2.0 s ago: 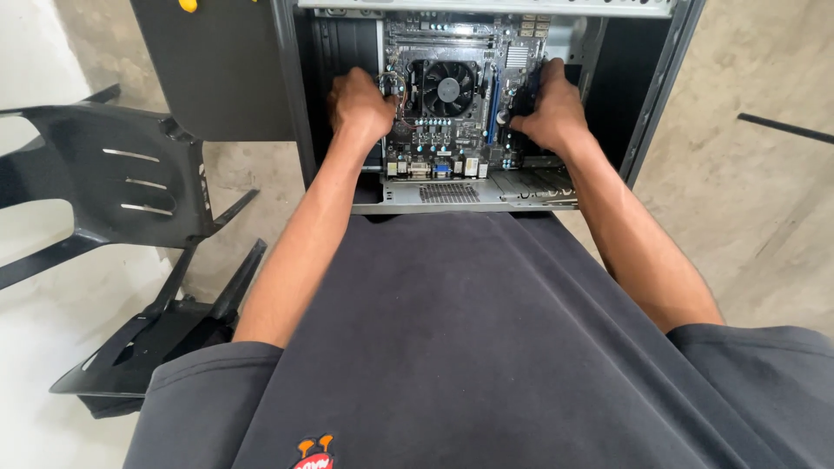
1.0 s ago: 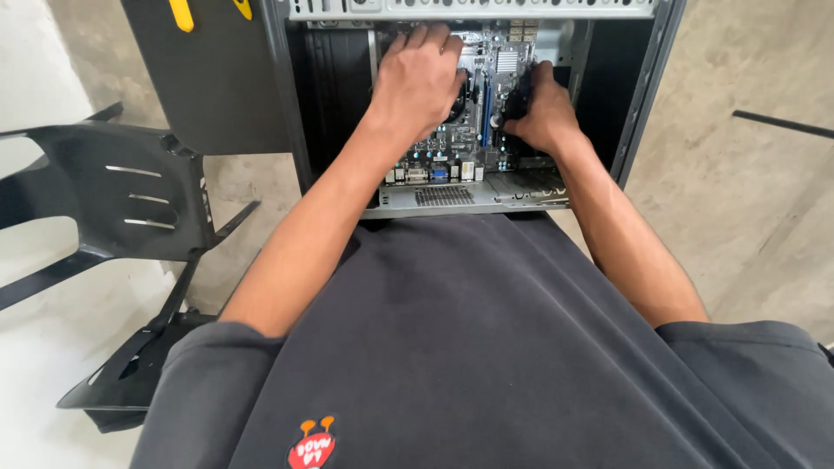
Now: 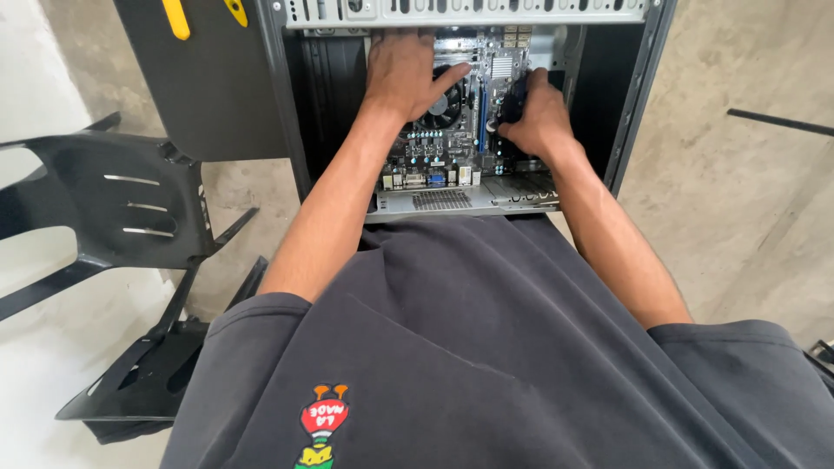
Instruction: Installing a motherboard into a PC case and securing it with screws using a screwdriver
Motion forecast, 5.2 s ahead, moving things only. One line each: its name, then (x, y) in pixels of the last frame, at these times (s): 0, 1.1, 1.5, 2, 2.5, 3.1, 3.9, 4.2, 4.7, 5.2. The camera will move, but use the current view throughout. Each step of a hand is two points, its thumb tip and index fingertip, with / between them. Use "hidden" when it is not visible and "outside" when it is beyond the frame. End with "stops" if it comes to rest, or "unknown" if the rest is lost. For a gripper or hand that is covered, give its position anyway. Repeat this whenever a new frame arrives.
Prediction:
motherboard with CPU fan: (459, 111) (455, 108) (457, 108) (457, 107) (435, 116) stops
yellow screwdriver with black collar: (175, 13) (175, 13) (175, 13) (175, 13) (175, 13) (151, 5) (376, 74) (398, 97) (423, 20) (570, 167)
small metal screw: hidden hidden hidden hidden hidden hidden hidden hidden outside (498, 50)
left hand: (470, 66)/(425, 60) (473, 69)/(445, 29) (478, 84)/(448, 36) (478, 77)/(453, 24) (481, 141)/(459, 71) (165, 6)/outside outside outside outside (492, 71)/(495, 47)
right hand: (496, 130)/(531, 80) (502, 112)/(544, 62) (502, 99)/(533, 59) (500, 101)/(537, 61) (486, 101)/(515, 76) (174, 78)/(163, 22) (350, 85)/(358, 60) (378, 104)/(389, 80) (407, 49)/outside (559, 174)/(583, 138)

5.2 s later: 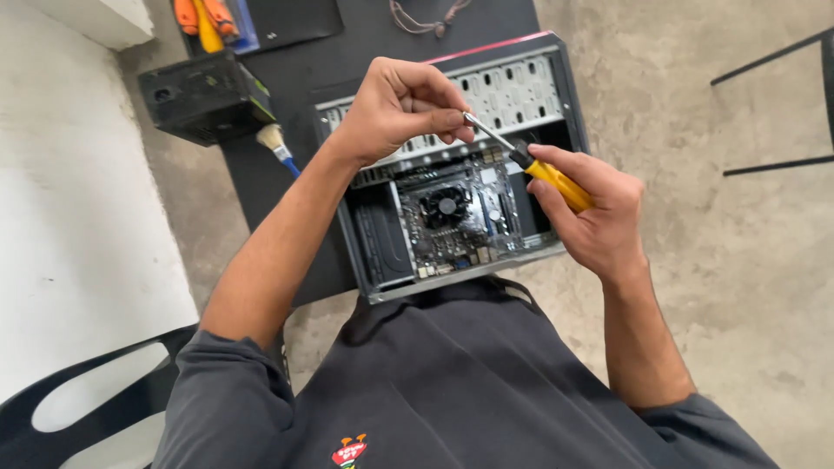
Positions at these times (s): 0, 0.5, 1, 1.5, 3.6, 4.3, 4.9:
yellow screwdriver with black collar: (537, 169) (565, 210) (523, 184) (509, 160) (484, 152) stops
small metal screw: (467, 117) (515, 187) hidden hidden hidden hidden hidden
left hand: (466, 127)/(465, 118) (517, 187)/(517, 187) (473, 176)/(494, 178) (475, 174)/(486, 163) (493, 159)/(487, 159) (486, 157)/(478, 160) (492, 160)/(485, 154)
right hand: (533, 178)/(537, 151) (569, 215)/(561, 199) (529, 190)/(523, 177) (517, 163)/(509, 155) (502, 145)/(507, 151) (498, 143)/(493, 144) (497, 152)/(499, 149)

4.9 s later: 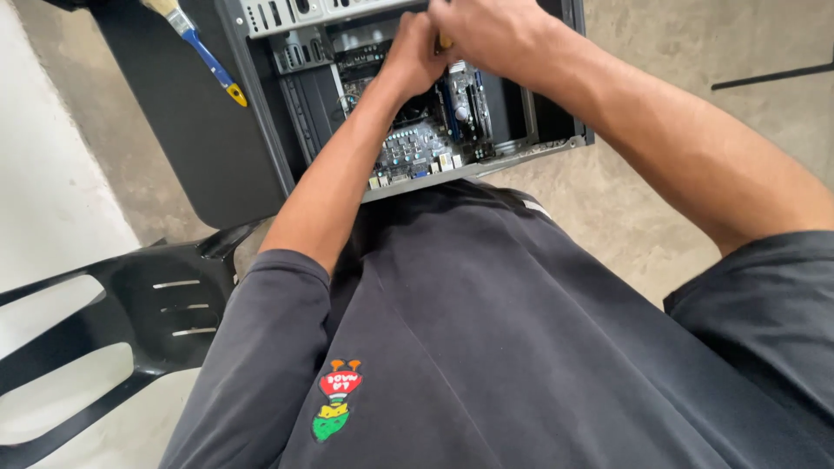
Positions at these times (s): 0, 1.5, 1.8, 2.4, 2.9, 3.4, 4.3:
yellow screwdriver with black collar: (444, 43) (530, 99) outside (633, 36) (605, 76) (568, 91) (503, 59)
small metal screw: hidden hidden hidden outside (524, 38) (506, 53) hidden
right hand: (464, 37)/(466, 33) (548, 106)/(550, 94) (594, 1)/outside (679, 58)/(662, 36) (628, 82)/(617, 75) (596, 90)/(579, 107) (507, 56)/(526, 66)

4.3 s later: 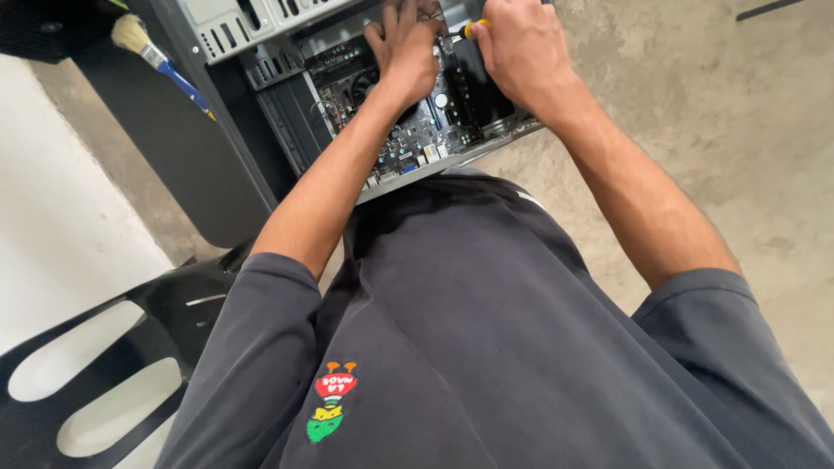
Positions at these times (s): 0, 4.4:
yellow screwdriver with black collar: (473, 29) outside
left hand: (422, 62)/(446, 36) outside
right hand: (476, 25)/(498, 32) outside

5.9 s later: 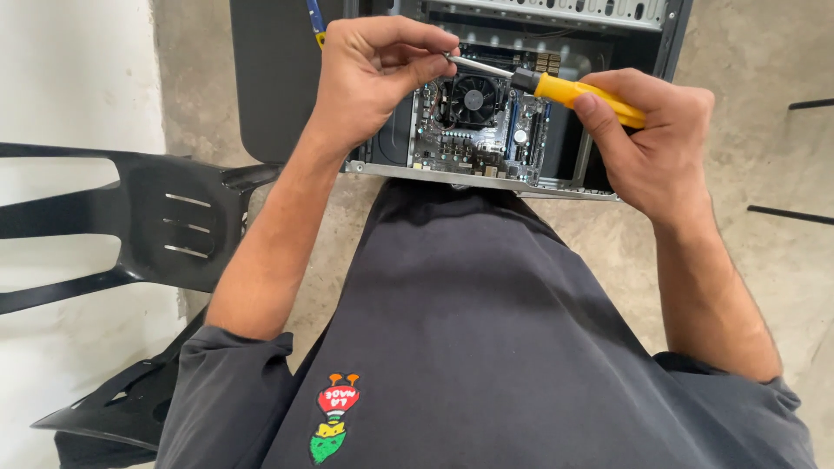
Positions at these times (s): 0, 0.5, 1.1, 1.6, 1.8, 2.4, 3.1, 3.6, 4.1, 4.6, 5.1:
yellow screwdriver with black collar: (550, 87) (511, 94) (467, 131) (440, 147) (435, 148) (426, 144) (418, 134) (428, 129) (430, 134) (425, 141) (435, 150)
small metal screw: (450, 57) (436, 76) hidden hidden hidden hidden hidden hidden hidden hidden hidden
left hand: (456, 63)/(456, 47) (438, 77)/(437, 69) (393, 127)/(429, 130) (404, 155)/(409, 166) (398, 153)/(408, 142) (407, 154)/(408, 154) (429, 171)/(414, 153) (434, 162)/(443, 119) (428, 152)/(442, 127) (417, 139)/(430, 111) (424, 140)/(432, 122)
right hand: (576, 89)/(575, 91) (528, 94)/(527, 98) (473, 125)/(489, 127) (438, 148)/(471, 152) (431, 148)/(462, 149) (433, 143)/(450, 147) (421, 136)/(437, 132) (418, 141)/(461, 129) (417, 152)/(439, 135) (434, 146)/(418, 136) (442, 147)/(429, 137)

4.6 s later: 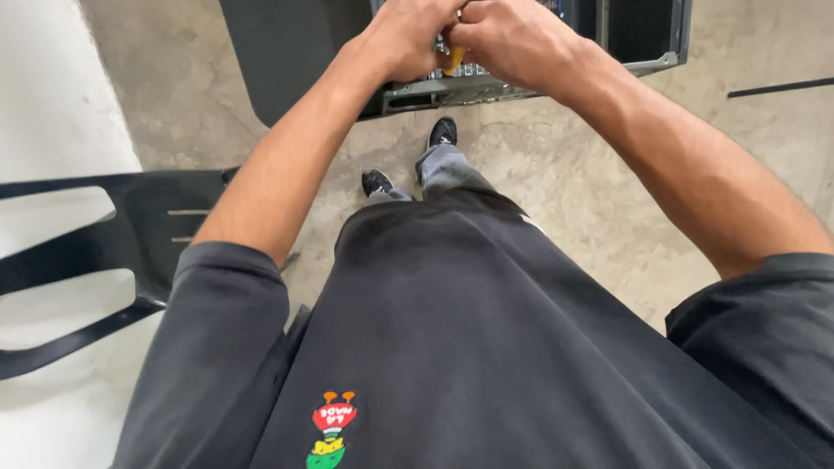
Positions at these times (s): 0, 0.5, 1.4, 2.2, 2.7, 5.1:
yellow screwdriver with black collar: (455, 55) (459, 65) (449, 46) outside outside outside
left hand: (442, 58)/(455, 20) (449, 59)/(454, 37) (467, 72)/(459, 41) outside outside outside
right hand: (466, 57)/(450, 48) (477, 53)/(458, 48) (455, 44)/(460, 44) (476, 14)/outside outside unknown

